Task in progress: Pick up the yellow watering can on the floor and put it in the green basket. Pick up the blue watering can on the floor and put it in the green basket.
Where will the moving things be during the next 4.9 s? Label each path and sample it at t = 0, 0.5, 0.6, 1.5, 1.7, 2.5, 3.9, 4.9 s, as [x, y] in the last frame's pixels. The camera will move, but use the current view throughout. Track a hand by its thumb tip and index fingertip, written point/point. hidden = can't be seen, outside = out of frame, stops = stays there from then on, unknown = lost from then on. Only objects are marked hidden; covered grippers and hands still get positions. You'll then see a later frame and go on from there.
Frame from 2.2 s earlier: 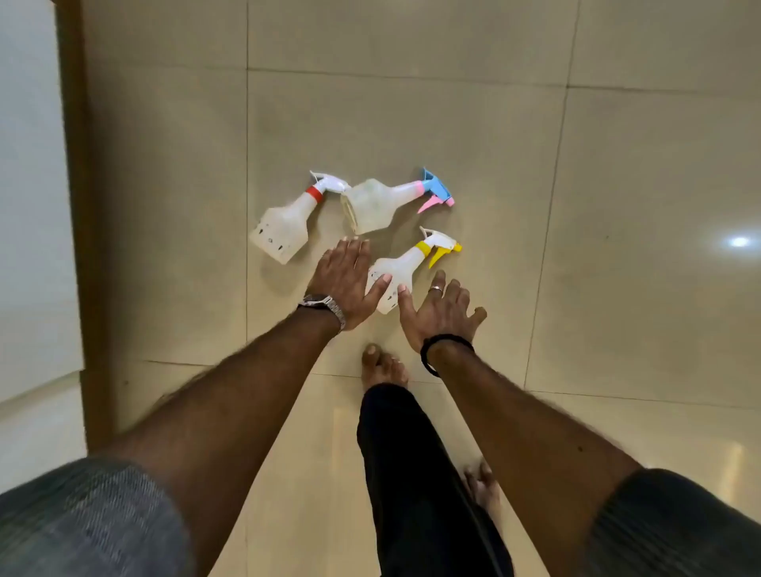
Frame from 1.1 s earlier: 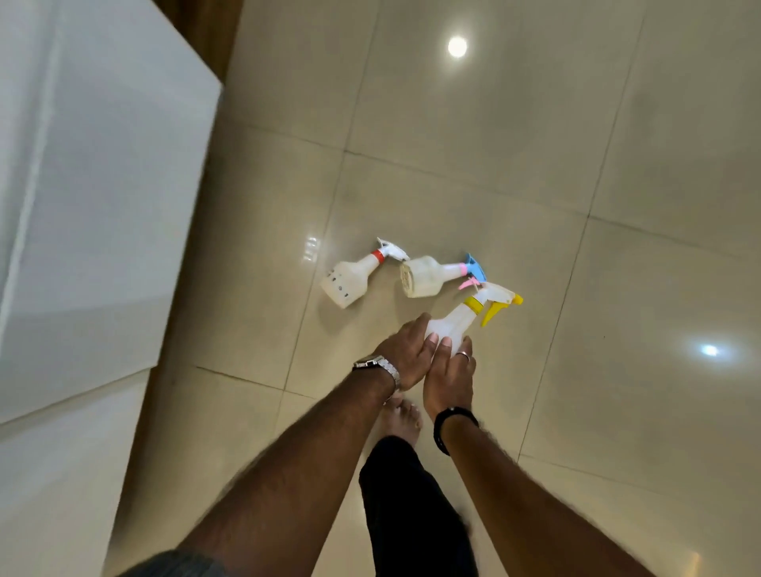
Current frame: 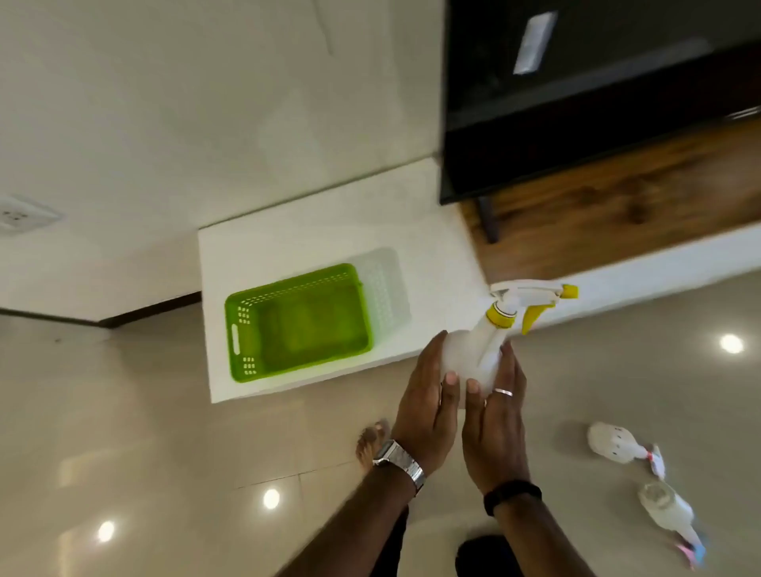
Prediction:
spray bottle with yellow trigger: [482, 341] [266, 301] [255, 309] [264, 313] [260, 312] stops
spray bottle with blue and pink head: [672, 515] [672, 515] [672, 515] [672, 515] [672, 515] [672, 515] [674, 519] [738, 563]
left hand: [449, 369]/[440, 331] [245, 332]/[239, 312] [237, 336]/[230, 318] [250, 330]/[227, 307] [247, 330]/[220, 305] [397, 492]/[382, 442] [698, 533]/[695, 507] [753, 560]/[726, 534]
right hand: [478, 381]/[507, 343] [257, 326]/[281, 287] [248, 330]/[268, 289] [254, 329]/[264, 293] [256, 331]/[269, 291] [437, 515]/[437, 476] [690, 550]/[660, 544] outside/[722, 562]

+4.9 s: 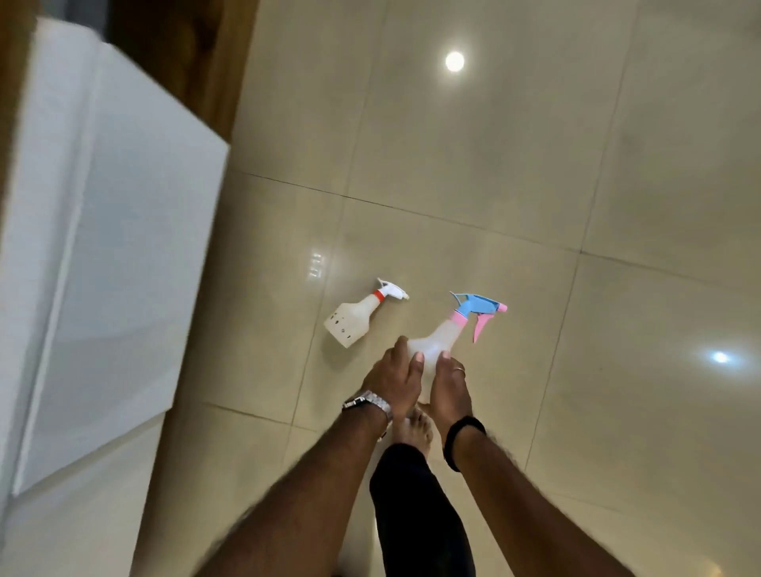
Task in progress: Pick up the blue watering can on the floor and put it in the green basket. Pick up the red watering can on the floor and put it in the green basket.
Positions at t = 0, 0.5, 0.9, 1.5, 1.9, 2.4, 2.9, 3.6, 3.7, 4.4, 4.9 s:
spray bottle with blue and pink head: [439, 341] [226, 453] outside outside outside outside outside stops
left hand: [416, 354]/[404, 342] [235, 463]/[234, 419] outside outside outside outside outside outside outside outside [262, 409]/[259, 381]
right hand: [443, 353]/[431, 356] [261, 453]/[280, 403] outside outside outside outside outside outside outside outside [378, 367]/[410, 348]

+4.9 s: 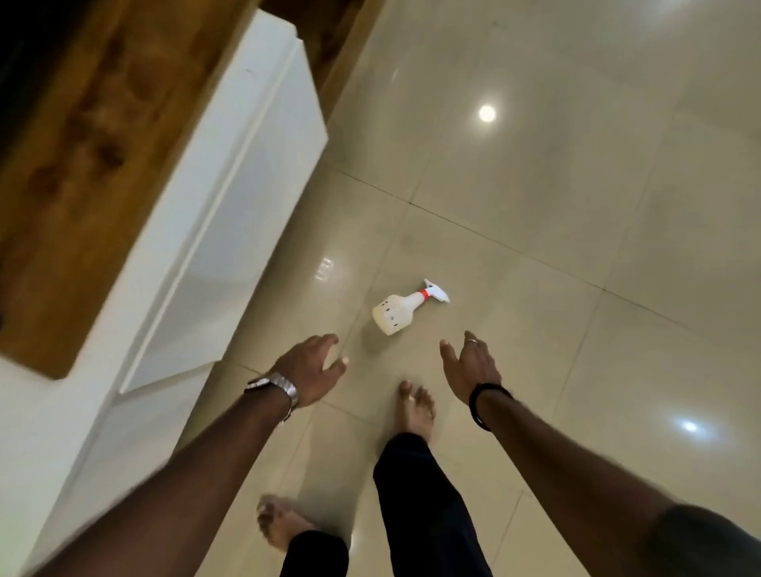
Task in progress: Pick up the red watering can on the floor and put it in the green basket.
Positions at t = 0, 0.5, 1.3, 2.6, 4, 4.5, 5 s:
spray bottle with red collar: [402, 309] [407, 307] [422, 314] outside outside outside outside
left hand: [346, 359]/[337, 338] [416, 300]/[404, 287] [421, 309]/[410, 311] outside outside outside outside
right hand: [446, 343]/[469, 334] [440, 318]/[444, 333] [433, 315]/[419, 328] outside outside outside outside/[54, 522]

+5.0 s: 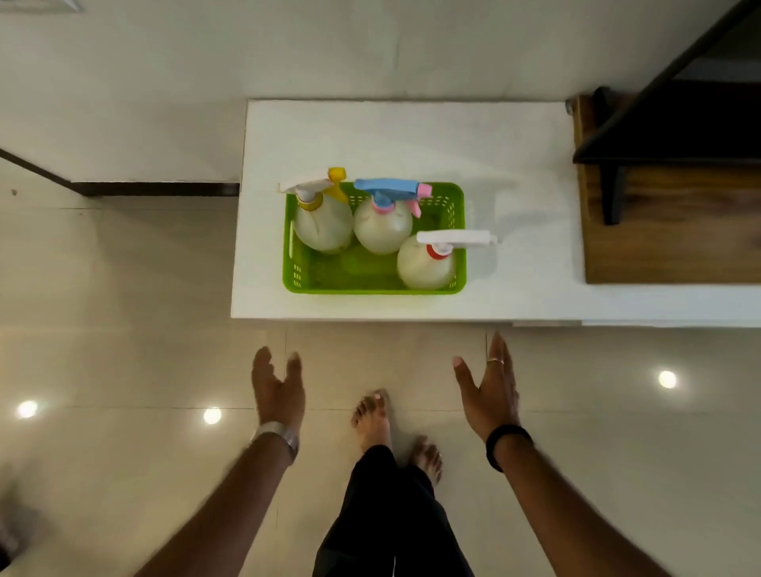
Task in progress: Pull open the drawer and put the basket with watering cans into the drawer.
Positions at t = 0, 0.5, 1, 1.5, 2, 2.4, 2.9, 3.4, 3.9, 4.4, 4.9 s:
spray bottle with yellow trigger: [320, 218] [320, 218] [320, 218] [320, 218] [320, 218] [320, 218] [320, 218] [320, 218] [320, 218] [322, 218] [314, 283]
spray bottle with blue and pink head: [383, 219] [383, 219] [383, 219] [383, 219] [383, 219] [383, 219] [383, 219] [383, 219] [383, 219] [383, 219] [380, 284]
spray bottle with red collar: [429, 259] [429, 259] [429, 259] [429, 259] [429, 259] [429, 259] [429, 259] [429, 259] [429, 259] [430, 257] [429, 323]
green plastic basket: [373, 244] [373, 244] [373, 244] [373, 244] [373, 244] [373, 244] [373, 244] [373, 244] [373, 244] [375, 246] [374, 308]
white drawer: hidden [407, 326] [403, 339] [407, 346] [410, 388] [409, 415] [406, 437] [402, 428] stops
left hand: [282, 355]/[259, 353] [235, 316]/[253, 314] [294, 362]/[260, 339] [356, 391]/[342, 345] [359, 485]/[339, 421] [358, 544]/[338, 473] outside/[338, 505] [350, 519]/[329, 469] [272, 246]/[281, 244] [287, 240]/[295, 268] [281, 316]/[296, 342]
right hand: [458, 359]/[499, 333] [476, 331]/[469, 331] [457, 358]/[472, 338] [422, 382]/[439, 342] [427, 473]/[442, 419] [425, 531]/[444, 472] [424, 565]/[444, 503] [425, 496]/[443, 446] [479, 246]/[480, 232] [460, 245]/[457, 248] [455, 318]/[443, 312]

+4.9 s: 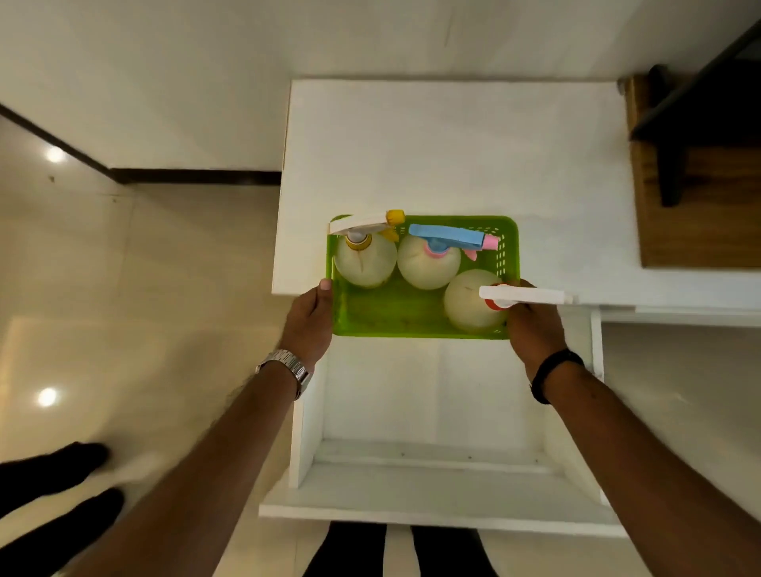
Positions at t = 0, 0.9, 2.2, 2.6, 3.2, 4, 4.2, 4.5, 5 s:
spray bottle with yellow trigger: [364, 252] [357, 382] [341, 400] [341, 400] [342, 390] [349, 304] hidden hidden hidden
spray bottle with blue and pink head: [430, 256] [403, 387] [385, 402] [385, 402] [385, 389] [390, 305] hidden hidden hidden
spray bottle with red collar: [480, 299] [436, 422] [416, 434] [416, 434] [416, 422] [420, 331] [421, 312] hidden hidden
green plastic basket: [423, 281] [397, 405] [378, 420] [378, 420] [378, 407] [382, 325] [381, 313] hidden hidden
white drawer: [442, 422] [442, 422] [442, 422] [442, 422] [452, 406] [452, 344] [451, 331] [452, 302] [455, 301]
left hand: [327, 287]/[341, 314] [326, 387]/[337, 397] [308, 528]/[337, 528] [317, 516]/[352, 513] [311, 460]/[351, 456] [320, 348]/[364, 366] [319, 319]/[364, 338] [315, 283]/[365, 295] [347, 278]/[374, 305]
right hand: [507, 294]/[493, 289] [456, 417]/[451, 413] [475, 445]/[473, 434] [530, 527]/[490, 536] [537, 483]/[505, 467] [538, 362]/[503, 368] [539, 335]/[504, 349] [543, 292]/[500, 295] [495, 278]/[467, 307]

